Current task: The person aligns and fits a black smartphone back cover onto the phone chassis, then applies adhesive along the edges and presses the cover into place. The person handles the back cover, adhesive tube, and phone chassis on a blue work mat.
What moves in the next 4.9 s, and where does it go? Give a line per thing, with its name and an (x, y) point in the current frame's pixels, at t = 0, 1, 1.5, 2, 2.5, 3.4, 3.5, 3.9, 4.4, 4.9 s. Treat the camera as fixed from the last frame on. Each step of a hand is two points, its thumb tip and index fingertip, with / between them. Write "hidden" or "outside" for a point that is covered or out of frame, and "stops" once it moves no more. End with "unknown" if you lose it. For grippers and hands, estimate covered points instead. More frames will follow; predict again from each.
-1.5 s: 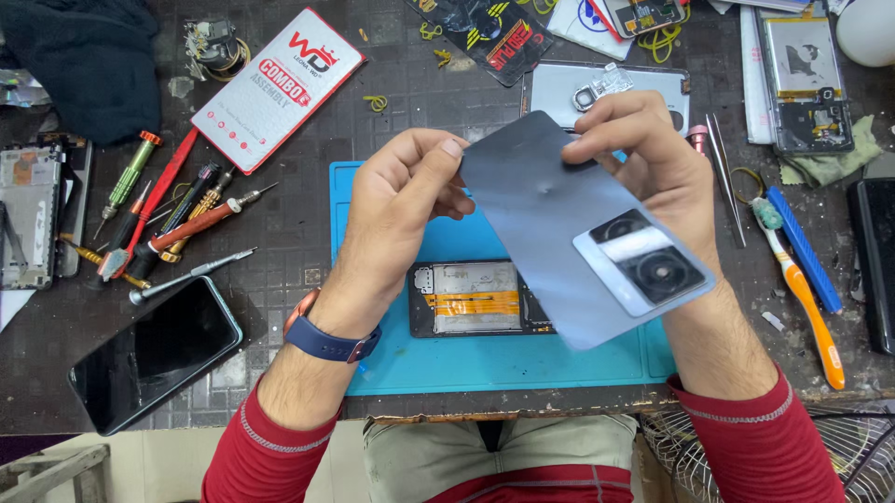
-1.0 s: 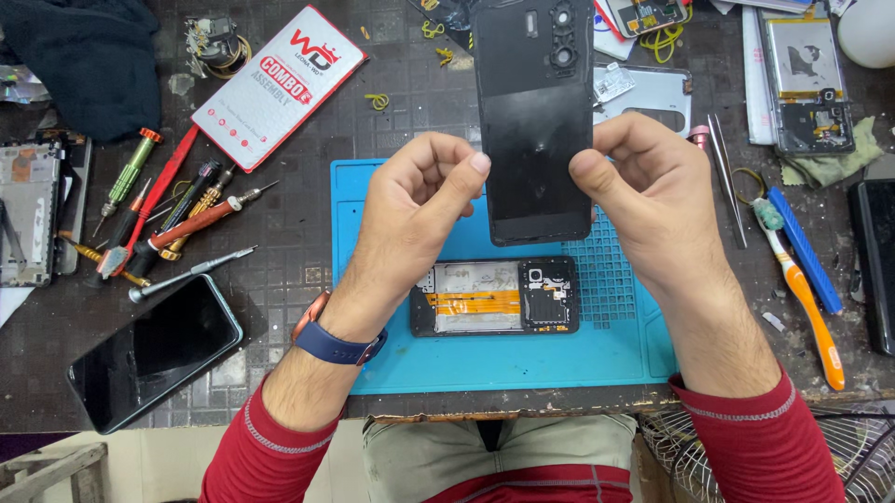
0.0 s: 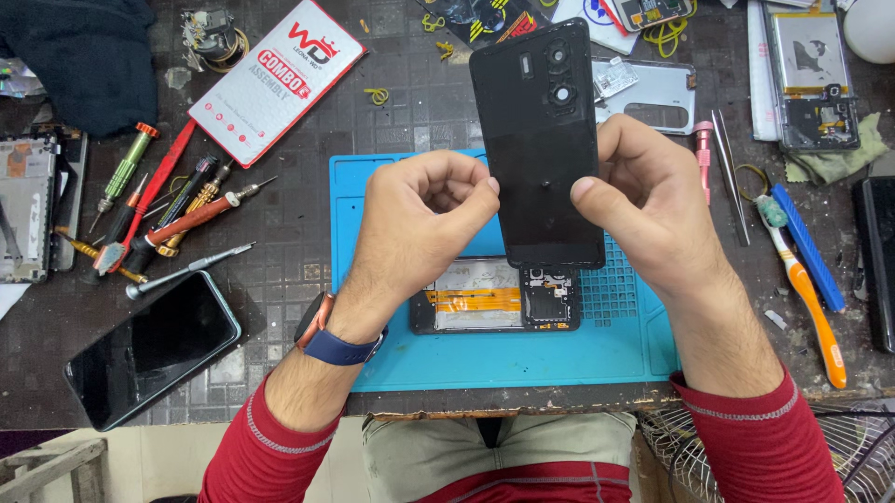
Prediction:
black smartphone back cover: (540, 148) (548, 176) (555, 173) (557, 174) (556, 159) (524, 241) (511, 267) (498, 296) (493, 300) (490, 294)
left hand: (493, 186)/(491, 192) (487, 200)/(486, 203) (493, 201)/(490, 205) (498, 203)/(494, 208) (501, 202)/(501, 213) (473, 239)/(474, 227) (472, 256)/(473, 235) (463, 264)/(453, 248) (458, 291)/(455, 243) (449, 306)/(457, 251)
right hand: (581, 189)/(588, 181) (551, 216)/(537, 176) (566, 212)/(542, 178) (562, 212)/(541, 177) (552, 205)/(543, 149) (608, 153)/(572, 152) (602, 174)/(561, 180) (535, 268)/(531, 252) (507, 288)/(506, 240) (503, 287)/(505, 255)

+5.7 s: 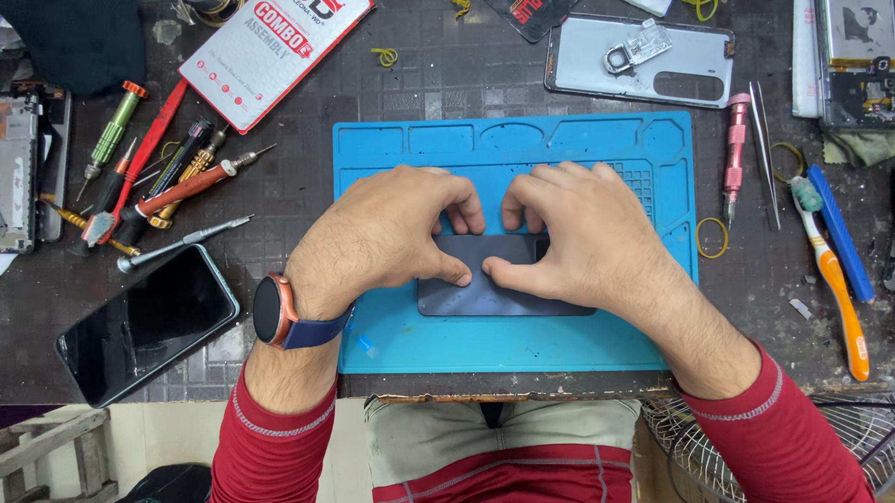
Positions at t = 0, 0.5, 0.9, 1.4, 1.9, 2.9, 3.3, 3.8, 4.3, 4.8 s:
black smartphone back cover: (501, 278) (508, 274) (507, 276) (505, 277) (522, 254) (547, 174) (542, 185) (547, 191) stops
left hand: (464, 286)/(469, 225) (466, 284)/(469, 228) (467, 287)/(470, 228) (470, 317)/(471, 230) (493, 312)/(476, 221) (530, 206)/(518, 227) (524, 215)/(509, 229) (523, 223)/(506, 237) (530, 229)/(510, 242) (524, 228)/(499, 247)
right hand: (497, 272)/(523, 229) (556, 337)/(511, 225) (561, 322)/(518, 225) (555, 323)/(508, 227) (563, 284)/(536, 225) (560, 206)/(544, 168) (555, 221)/(532, 174) (556, 226)/(533, 180) (562, 224)/(536, 180) (562, 229)/(536, 180)

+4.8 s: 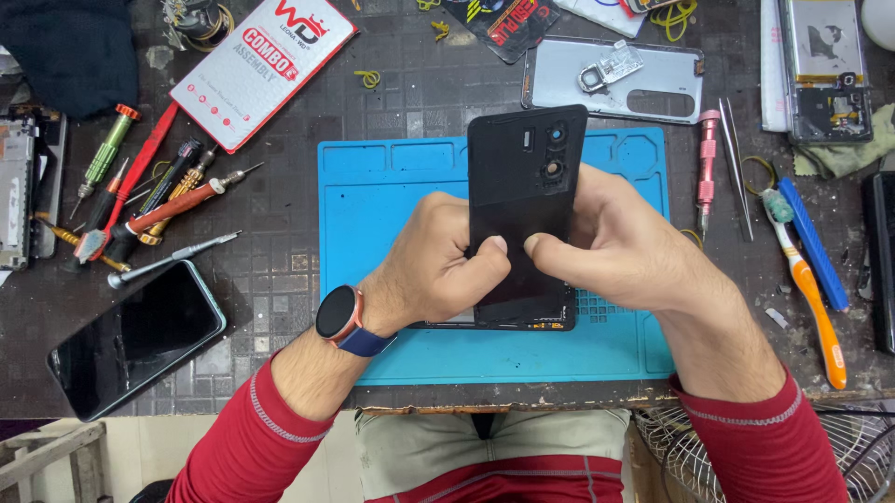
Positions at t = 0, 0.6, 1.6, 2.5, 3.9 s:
black smartphone back cover: (523, 215) (519, 210) (502, 201) (483, 224) (483, 224)
pink precision screwdriver: (708, 163) (708, 163) (755, 106) (509, 164) (495, 179)
left hand: (498, 247)/(474, 265) (501, 238)/(490, 253) (481, 181)/(500, 157) (511, 193)/(512, 127) (498, 192)/(501, 185)
right hand: (535, 247)/(508, 199) (543, 231)/(520, 205) (745, 113)/(774, 86) (491, 192)/(498, 178) (487, 202)/(495, 190)

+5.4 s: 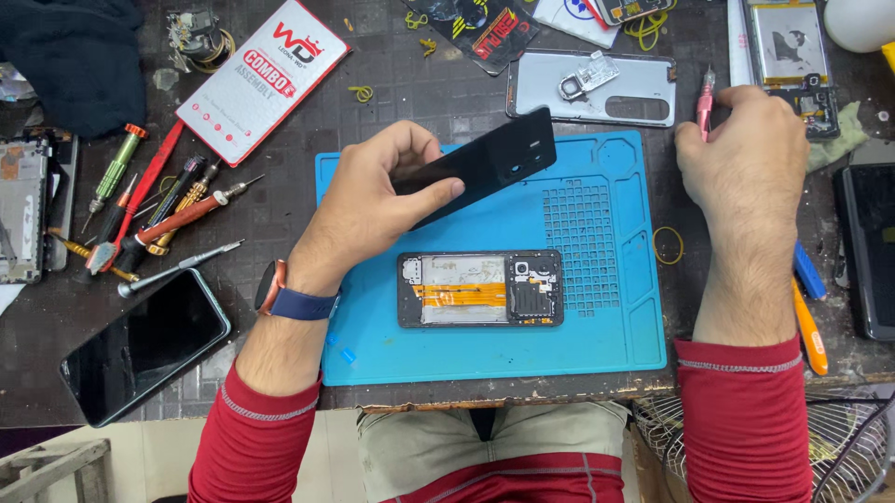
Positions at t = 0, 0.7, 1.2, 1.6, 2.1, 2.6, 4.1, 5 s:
black smartphone back cover: (473, 170) (523, 208) (526, 199) (501, 134) (519, 141) (584, 110) (537, 274) (540, 274)
pink precision screwdriver: (705, 109) (659, 116) stops
left hand: (460, 187)/(439, 167) (485, 220)/(495, 195) (476, 195)/(501, 190) (437, 135)/(441, 145) (420, 126)/(421, 167) (438, 154)/(452, 156) (496, 203)/(506, 203) (491, 201)/(504, 207)
right hand: (692, 131)/(722, 103) (643, 200)/(521, 142) (556, 203)/(553, 184) (561, 140)/(557, 115) (614, 110)/(582, 101) (687, 84)/(650, 86) (530, 218)/(532, 200) (527, 212)/(529, 199)

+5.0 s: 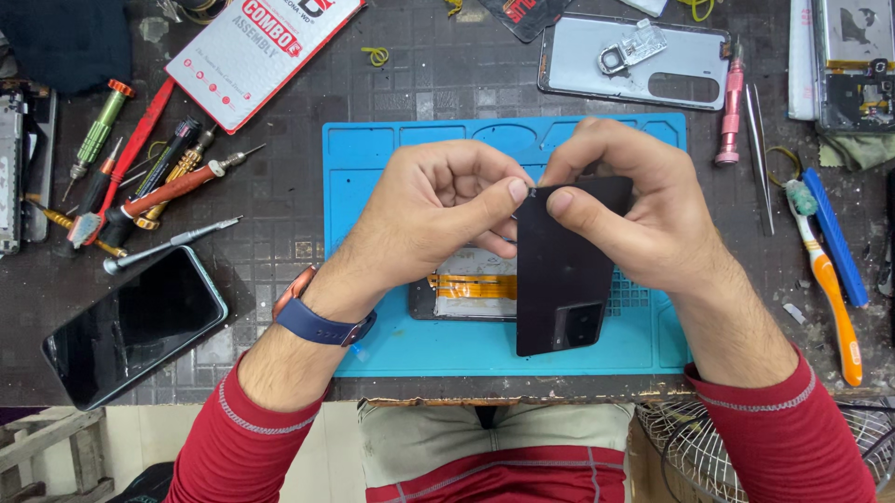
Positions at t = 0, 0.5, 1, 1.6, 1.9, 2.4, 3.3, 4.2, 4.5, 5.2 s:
black smartphone back cover: (565, 268) (563, 266) (569, 266) (558, 170) (552, 182) (554, 205) (536, 199) (540, 194) (531, 187) (527, 194)
left hand: (516, 186)/(527, 193) (525, 190)/(534, 190) (530, 199)/(540, 188) (507, 195)/(500, 179) (490, 200)/(489, 190) (527, 250)/(510, 228) (531, 242)/(500, 235) (519, 209)/(492, 211) (503, 188)/(480, 193) (507, 186)/(480, 190)
right hand: (554, 199)/(556, 186) (563, 198)/(568, 190) (565, 200)/(576, 190) (664, 129)/(646, 125) (674, 142)/(635, 144) (593, 163)/(600, 131) (582, 133)/(582, 125) (589, 132)/(593, 118) (569, 138)/(573, 121) (565, 159)/(570, 141)

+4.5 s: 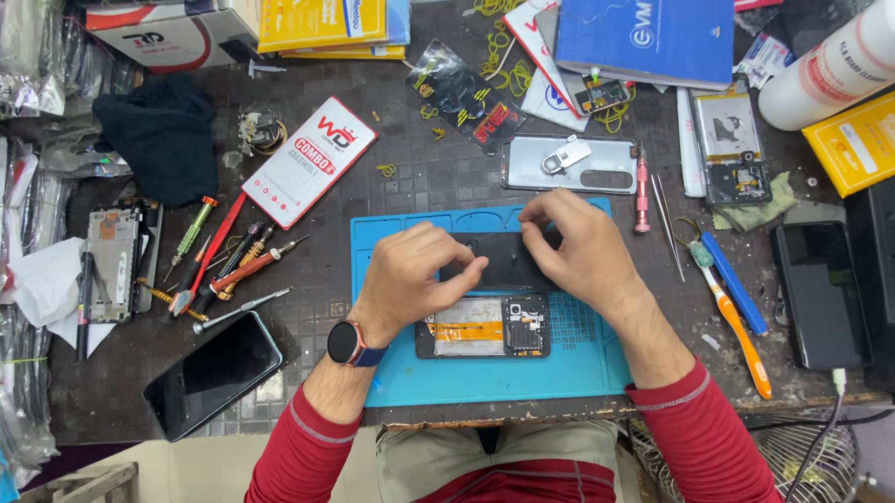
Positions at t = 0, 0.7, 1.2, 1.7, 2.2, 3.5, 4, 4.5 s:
black smartphone back cover: (501, 261) (497, 267) (498, 261) (501, 263) (500, 262) (524, 220) (503, 228) (494, 238)
left hand: (480, 263)/(464, 266) (482, 261)/(463, 265) (485, 263)/(466, 266) (485, 260)/(468, 261) (484, 259)/(469, 260) (467, 235)/(452, 239) (463, 229)/(457, 223) (457, 227)/(451, 225)
right hand: (526, 228)/(528, 216) (524, 241)/(527, 229) (525, 233)/(527, 222) (524, 236)/(525, 224) (525, 235)/(526, 225) (571, 201)/(559, 208) (544, 220)/(538, 226) (533, 238)/(533, 246)

